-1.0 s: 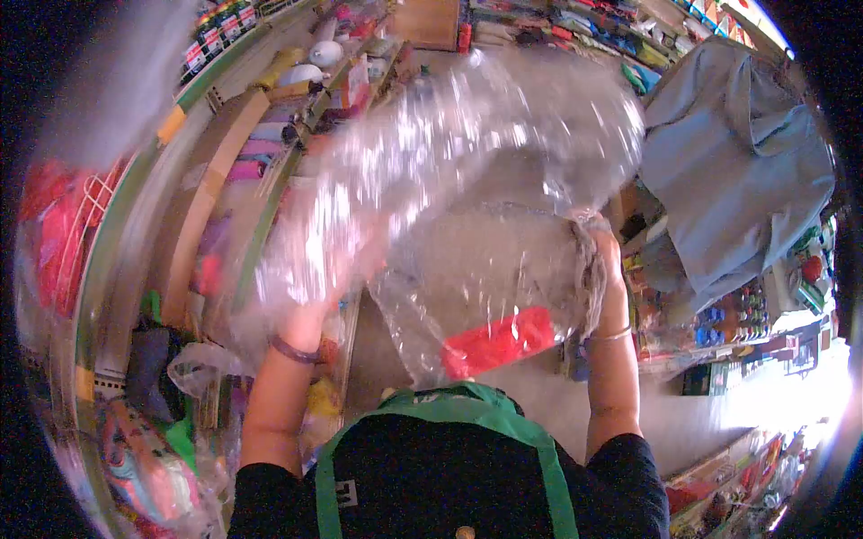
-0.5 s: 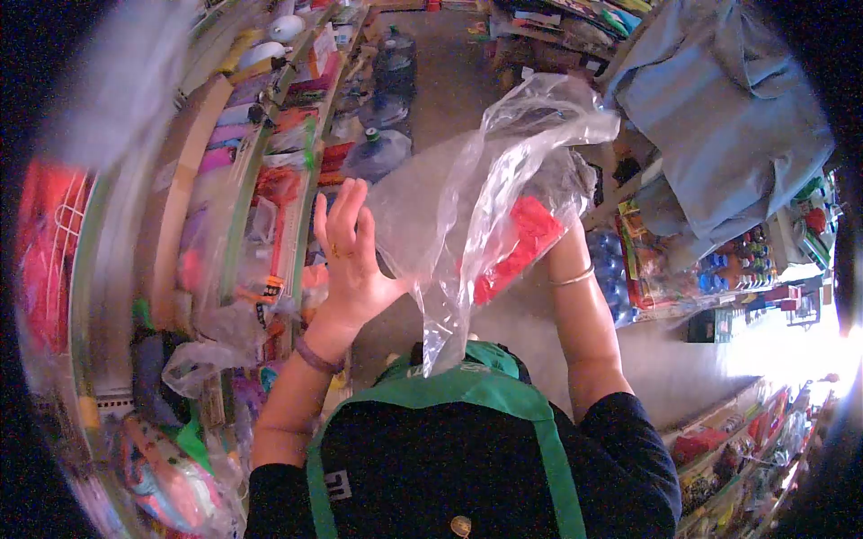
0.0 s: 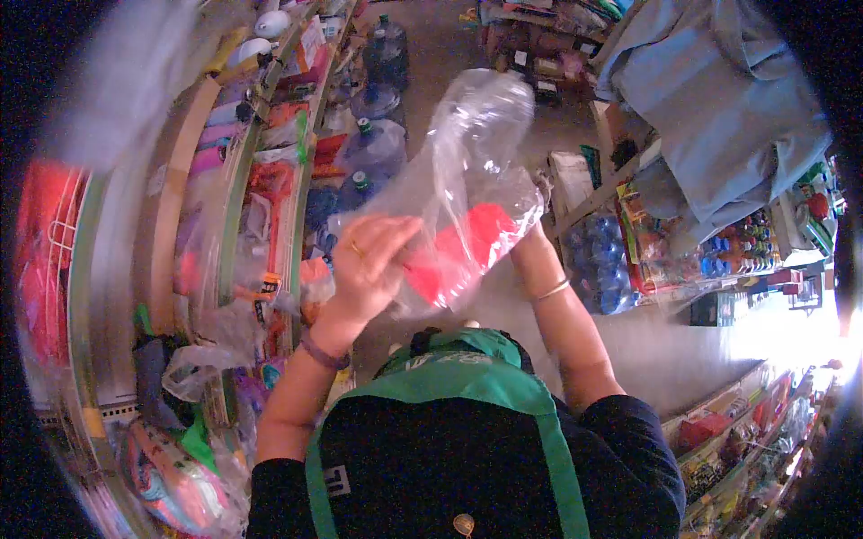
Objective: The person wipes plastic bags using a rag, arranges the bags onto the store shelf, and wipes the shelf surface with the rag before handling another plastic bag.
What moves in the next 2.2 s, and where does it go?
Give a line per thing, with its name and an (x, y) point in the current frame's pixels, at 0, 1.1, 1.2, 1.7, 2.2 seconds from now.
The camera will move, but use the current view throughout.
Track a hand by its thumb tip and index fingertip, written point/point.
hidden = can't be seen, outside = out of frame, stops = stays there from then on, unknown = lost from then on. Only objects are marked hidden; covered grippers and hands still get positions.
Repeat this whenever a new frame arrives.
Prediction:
clear plastic bag with red label: (461, 209) (388, 263) (376, 259) (372, 225) (189, 291)
gray rag: (531, 191) (494, 239) (493, 219) (460, 280) (304, 217)
left hand: (399, 250)/(408, 229) (297, 266)/(311, 233) (286, 265)/(294, 231) (319, 299)/(315, 283) (225, 419)/(207, 387)
right hand: (504, 189)/(491, 190) (481, 220)/(479, 211) (484, 222)/(477, 201) (440, 225)/(431, 211) (246, 192)/(228, 160)

